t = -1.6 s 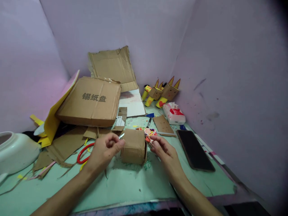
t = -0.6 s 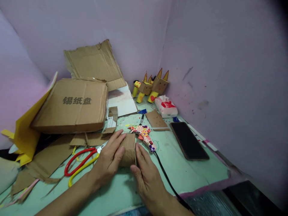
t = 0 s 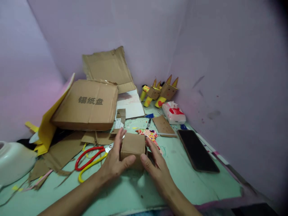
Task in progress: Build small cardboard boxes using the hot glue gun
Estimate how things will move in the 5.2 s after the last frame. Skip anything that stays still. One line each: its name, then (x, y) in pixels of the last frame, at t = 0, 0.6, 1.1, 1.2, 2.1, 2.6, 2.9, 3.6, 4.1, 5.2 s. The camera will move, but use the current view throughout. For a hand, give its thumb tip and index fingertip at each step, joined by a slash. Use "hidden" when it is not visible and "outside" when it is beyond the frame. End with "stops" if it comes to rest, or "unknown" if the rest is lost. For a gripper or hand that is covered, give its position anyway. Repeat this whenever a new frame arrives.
small cardboard box: (133, 151) (134, 160) (135, 159) (135, 159) (124, 152) (125, 150) (124, 150) (129, 153) (135, 147) (137, 163)
left hand: (134, 155)/(125, 130) (131, 181)/(129, 147) (129, 165)/(133, 146) (129, 161)/(131, 147) (123, 142)/(124, 138) (125, 140)/(125, 137) (122, 138)/(123, 134) (123, 141)/(138, 150) (119, 140)/(122, 164) (126, 160)/(129, 144)
right hand: (141, 154)/(144, 139) (140, 171)/(141, 148) (138, 161)/(139, 145) (136, 160)/(138, 144) (130, 160)/(139, 138) (124, 163)/(136, 138) (122, 170)/(136, 139) (130, 168)/(143, 134) (138, 171)/(149, 133) (161, 173)/(143, 137)

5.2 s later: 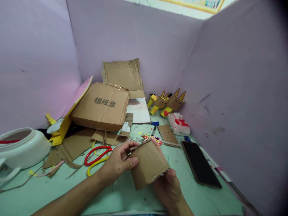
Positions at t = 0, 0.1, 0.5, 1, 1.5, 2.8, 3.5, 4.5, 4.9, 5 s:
small cardboard box: (148, 164) (149, 165) (149, 164) (141, 173) (141, 176) (144, 165) (142, 158) (138, 151) (141, 155) (141, 155)
left hand: (141, 158)/(140, 146) (141, 158)/(141, 146) (137, 158)/(138, 137) (142, 175)/(142, 153) (141, 179)/(143, 159) (141, 180)/(139, 146) (140, 173)/(138, 143) (137, 165)/(133, 139) (140, 169)/(135, 144) (140, 168)/(135, 144)
right hand: (172, 175)/(152, 142) (175, 173)/(152, 144) (141, 182)/(159, 145) (134, 208)/(150, 153) (134, 207)/(149, 163) (145, 186)/(153, 153) (157, 193)/(165, 142) (151, 165)/(157, 137) (146, 174)/(151, 144) (149, 169)/(151, 144)

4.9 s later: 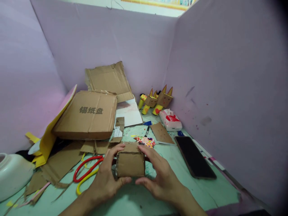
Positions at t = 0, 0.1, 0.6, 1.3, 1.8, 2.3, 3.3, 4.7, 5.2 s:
small cardboard box: (130, 161) (130, 162) (134, 164) (135, 165) (141, 170) (144, 168) (133, 191) (154, 168) (142, 179)
red and yellow scissors: (91, 170) (91, 170) (91, 170) (91, 170) (91, 170) (91, 170) (91, 170) hidden (107, 176)
left hand: (131, 176)/(124, 150) (131, 176)/(124, 150) (126, 166)/(128, 173) (130, 172)/(127, 171) (123, 188)/(126, 175) (129, 185)/(127, 148) (125, 196)/(132, 153) unknown
right hand: (137, 181)/(138, 149) (141, 174)/(139, 148) (146, 178)/(139, 168) (143, 171)/(147, 174) (140, 189)/(142, 154) (141, 184)/(146, 152) (143, 181)/(141, 156) (158, 157)/(154, 153) (143, 173)/(143, 155)

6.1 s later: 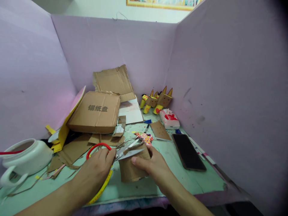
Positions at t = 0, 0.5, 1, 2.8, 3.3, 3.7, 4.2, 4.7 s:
small cardboard box: (134, 164) (131, 167) (129, 168) (132, 152) (132, 150) (134, 151) (132, 152) (125, 154)
red and yellow scissors: (108, 161) (107, 163) (107, 164) (104, 157) (92, 159) stops
left hand: (103, 160)/(114, 154) (102, 160)/(112, 156) (103, 162)/(114, 156) (105, 152)/(110, 143) (126, 155)/(134, 144) (126, 156)/(135, 146) (127, 155)/(135, 147) (115, 147)/(121, 144)
right hand: (131, 159)/(137, 148) (127, 162)/(134, 150) (123, 164)/(132, 149) (134, 156)/(136, 139) (137, 157)/(141, 145) (139, 157)/(139, 151) (137, 157)/(135, 156) (134, 160)/(130, 162)

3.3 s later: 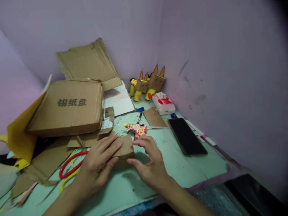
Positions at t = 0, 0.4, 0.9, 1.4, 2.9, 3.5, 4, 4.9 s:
small cardboard box: (122, 151) (124, 152) (122, 154) (112, 159) (115, 150) stops
floral hot glue gun: (138, 129) (138, 129) (138, 129) (138, 129) (139, 128) (151, 160) (145, 159) (143, 160)
left hand: (114, 158)/(123, 144) (114, 159)/(124, 146) (116, 158)/(125, 147) (97, 154)/(105, 147) (108, 162)/(107, 165) (108, 163)/(112, 167) stops
right hand: (129, 158)/(132, 143) (131, 158)/(129, 152) (128, 160)/(125, 159) (125, 163)/(120, 168) (135, 140)/(139, 139) (149, 181)/(148, 170) (141, 181)/(140, 165) (138, 181)/(140, 171)

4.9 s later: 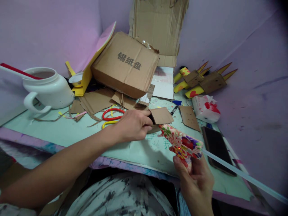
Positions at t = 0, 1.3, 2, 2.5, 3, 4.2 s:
floral hot glue gun: (182, 143) (207, 124) (177, 117) (177, 114) stops
left hand: (148, 128)/(150, 132) (148, 127)/(147, 130) (149, 124)/(149, 125) (150, 125)/(147, 127) (151, 124)/(147, 128) (153, 126)/(158, 125)
right hand: (174, 155)/(178, 150) (196, 135)/(196, 132) (182, 117)/(182, 119) (161, 127)/(162, 120) (161, 125)/(158, 122) (160, 125)/(157, 122)

